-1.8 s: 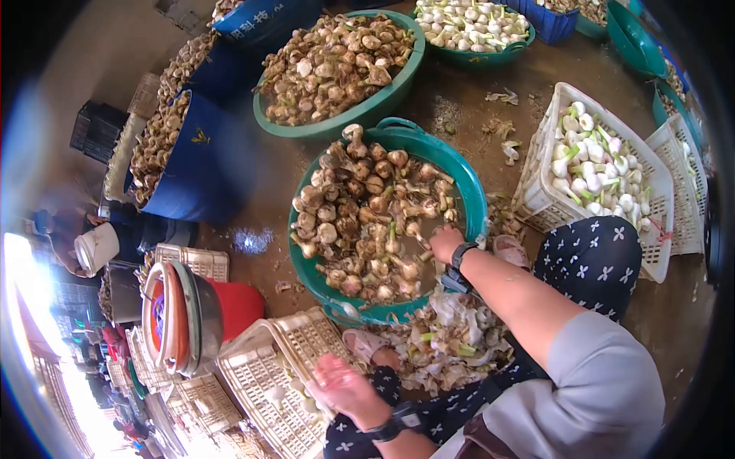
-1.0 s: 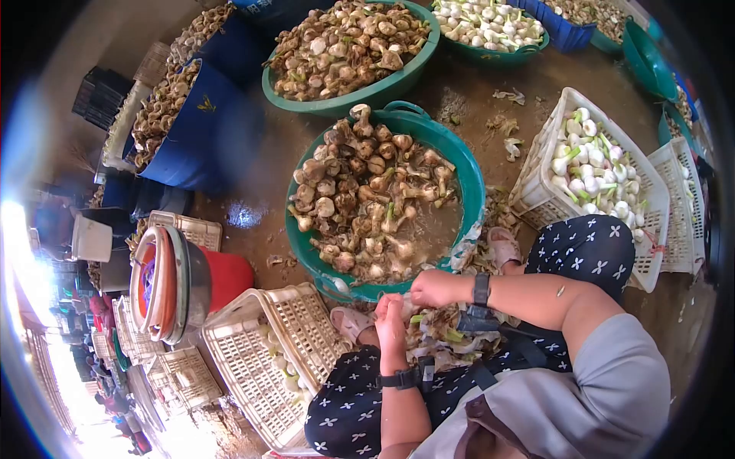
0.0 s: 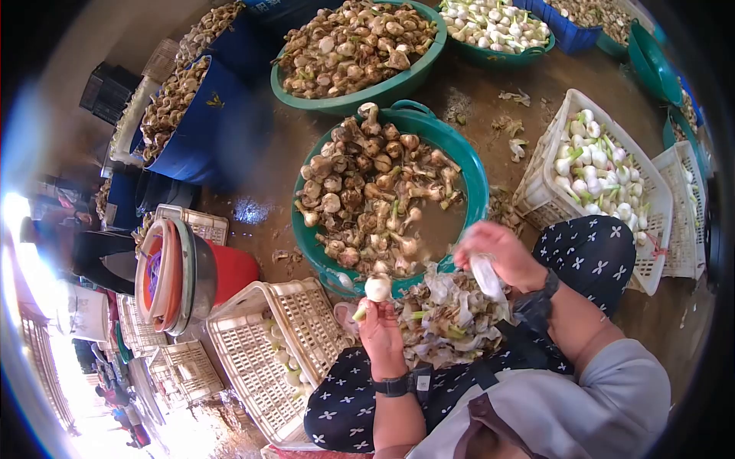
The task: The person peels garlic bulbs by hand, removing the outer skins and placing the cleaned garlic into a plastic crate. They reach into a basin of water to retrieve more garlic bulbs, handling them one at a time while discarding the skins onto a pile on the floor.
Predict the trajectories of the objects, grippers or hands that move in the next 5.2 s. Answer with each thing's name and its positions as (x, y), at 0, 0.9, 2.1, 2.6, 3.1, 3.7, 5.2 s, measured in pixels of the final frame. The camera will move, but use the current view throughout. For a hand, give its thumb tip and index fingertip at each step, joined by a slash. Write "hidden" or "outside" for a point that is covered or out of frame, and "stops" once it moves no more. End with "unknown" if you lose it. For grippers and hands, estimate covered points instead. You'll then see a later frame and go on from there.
garlic bulb with green stem: (377, 289) (390, 304) hidden hidden hidden hidden hidden
left hand: (367, 301)/(368, 293) (368, 298)/(377, 310) (405, 271)/(401, 271) unknown
right hand: (471, 237)/(462, 239) (410, 310)/(414, 298) (397, 297)/(393, 289) unknown

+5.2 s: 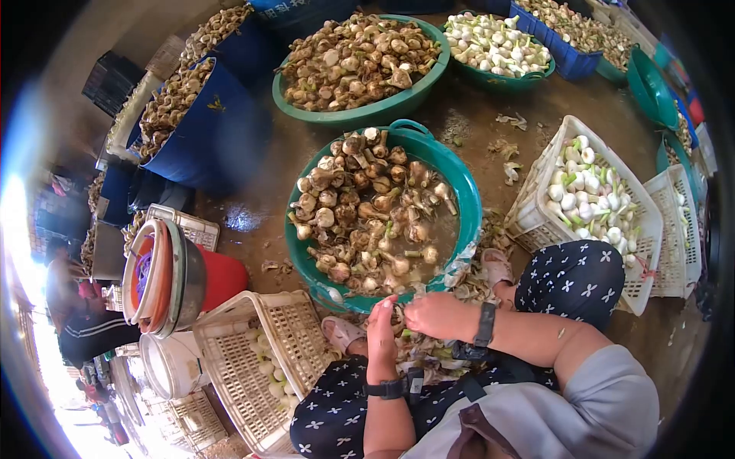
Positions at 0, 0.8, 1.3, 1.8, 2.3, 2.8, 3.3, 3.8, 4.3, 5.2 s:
large garlic bulb with short stem: (397, 310) (383, 305) (382, 307) (369, 323) hidden hidden hidden hidden hidden hidden
garlic bulb with green stem: hidden hidden hidden hidden (397, 268) (400, 319) (398, 321) (392, 300) (313, 346) hidden
left hand: (384, 302)/(393, 293) (378, 309)/(379, 302) (376, 310)/(373, 309) (347, 322)/(358, 317) (358, 305)/(371, 301) (390, 309)/(387, 301) (391, 310)/(383, 294) (385, 310)/(381, 298) (302, 348)/(309, 336) (387, 295)/(384, 287)
right hand: (407, 318)/(416, 313) (418, 308)/(411, 312) (401, 311)/(391, 299) (410, 327)/(412, 317) (390, 267)/(392, 260) (409, 327)/(418, 324) (403, 318)/(410, 327) (406, 295)/(401, 304) (446, 311)/(447, 309) (411, 312)/(417, 306)

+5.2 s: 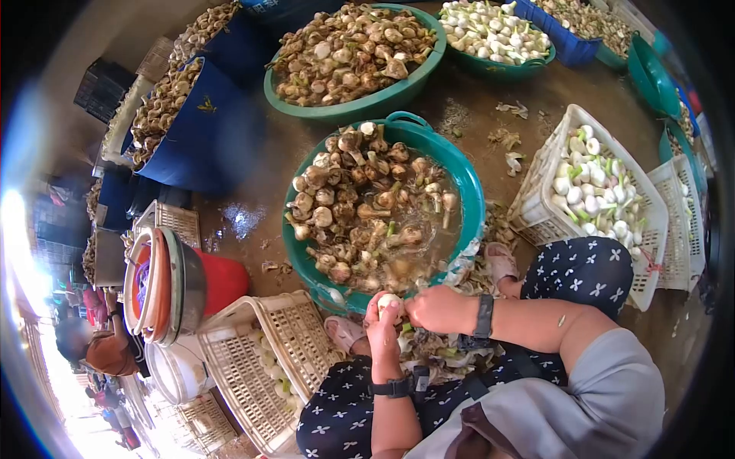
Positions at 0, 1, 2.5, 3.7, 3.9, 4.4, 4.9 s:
round garlic bulb: (389, 304) (360, 309) hidden hidden hidden hidden hidden
pink-tinged garlic bulb with green stem: hidden hidden (397, 317) (396, 313) (376, 311) (373, 321) (376, 318)
left hand: (389, 299)/(385, 290) (343, 320)/(360, 306) (384, 305)/(393, 293) (382, 312)/(385, 308) (359, 312)/(367, 317) (354, 318)/(366, 311) (357, 315)/(371, 308)
right hand: (414, 316)/(420, 310) (443, 312)/(434, 312) (411, 309)/(416, 320) (419, 333)/(418, 326) (443, 326)/(444, 321) (423, 316)/(418, 310) (411, 322)/(410, 297)

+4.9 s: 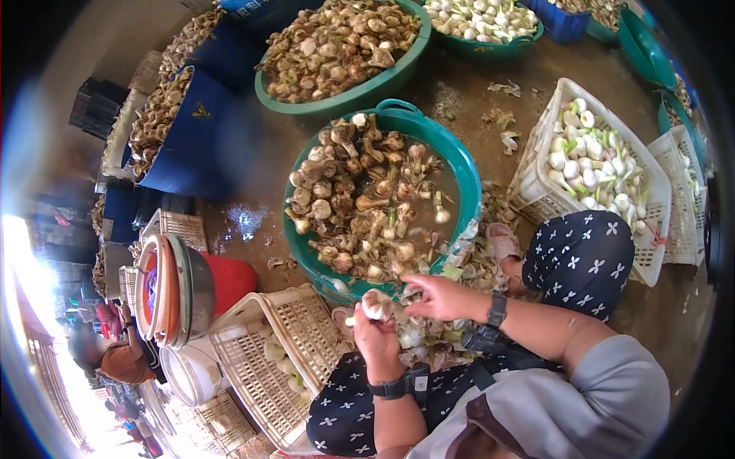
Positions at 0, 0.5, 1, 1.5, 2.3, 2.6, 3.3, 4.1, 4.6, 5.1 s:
pink-tinged garlic bulb with green stem: (376, 304) (380, 312) (394, 314) (423, 301) (375, 312) (370, 318) (370, 311) (385, 307) hidden hidden
left hand: (357, 303)/(370, 295) (362, 308)/(371, 295) (379, 307)/(391, 292) (414, 304)/(408, 284) (356, 312)/(365, 308) (356, 310)/(363, 306) (354, 315)/(360, 314) (352, 311)/(366, 304) (361, 295)/(373, 287) (377, 289)/(369, 285)
right hand: (410, 307)/(408, 282) (401, 320)/(402, 311) (410, 318)/(421, 312) (418, 284)/(418, 290) (387, 317)/(401, 318) (408, 282)/(418, 304) (387, 316)/(398, 313) (408, 253)/(394, 280) (425, 214)/(436, 198) (400, 292)/(399, 285)

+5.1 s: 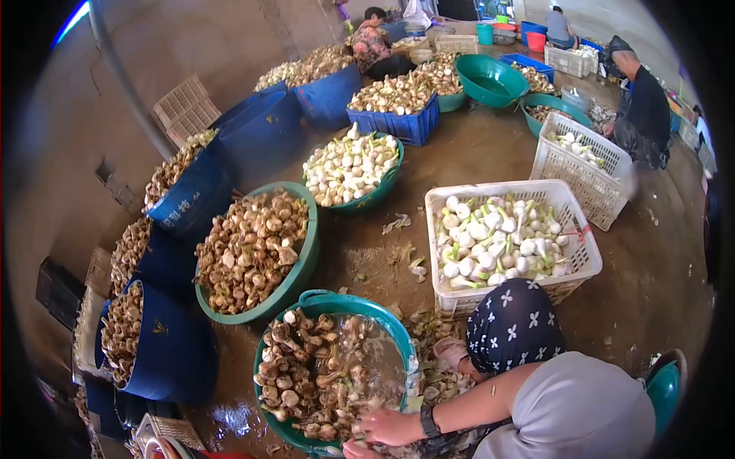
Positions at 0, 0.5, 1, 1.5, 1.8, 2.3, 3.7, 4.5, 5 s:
garlic bulb with long green stem: (359, 431) (367, 442) (383, 454) (374, 438) (364, 452) (358, 453) outside outside (383, 435)
left hand: (357, 440)/(351, 440) (368, 444)/(361, 437) (380, 450)/(378, 445) (377, 452)/(372, 445) (345, 456)/(347, 453) (333, 454)/(342, 454) outside outside (349, 452)/(355, 449)
right hand: (373, 436)/(370, 431) (387, 451)/(394, 444) (381, 445)/(384, 441) (374, 434)/(372, 437) (400, 453)/(392, 451) (417, 456)/(413, 453) outside/(386, 450) (368, 451)/(370, 442) (372, 404)/(365, 430)

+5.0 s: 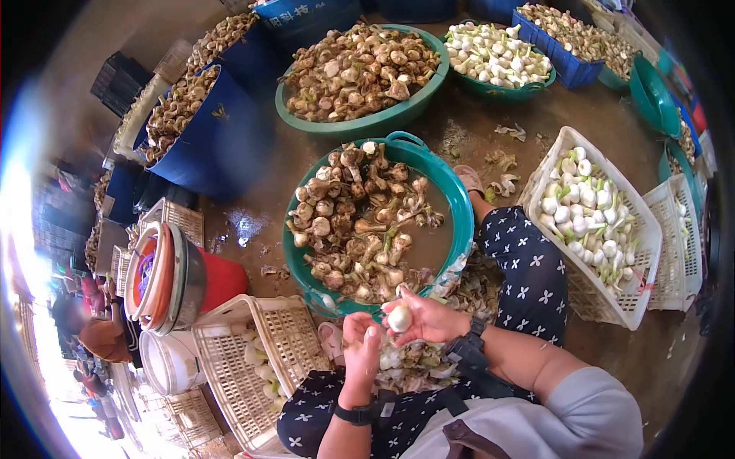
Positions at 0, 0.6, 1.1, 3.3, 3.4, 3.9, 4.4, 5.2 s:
large round garlic bulb: hidden (398, 244) (379, 316) (312, 344) (318, 342) (234, 348) hidden hidden
garlic bulb with thick stem: hidden hidden hidden hidden hidden hidden (349, 320) (392, 327)
left hand: (360, 319)/(365, 317) (348, 310)/(348, 307) (369, 305)/(372, 298) (296, 336)/(305, 328) (303, 335)/(315, 330) (258, 352)/(278, 343) (331, 308)/(342, 307) (375, 336)/(377, 312)
right hand: (412, 279)/(384, 302) (388, 247)/(383, 248) (385, 330)/(386, 323) (398, 332)/(398, 315) (360, 354)/(368, 335) (399, 257)/(406, 255) (359, 304)/(345, 292) (381, 307)/(377, 313)

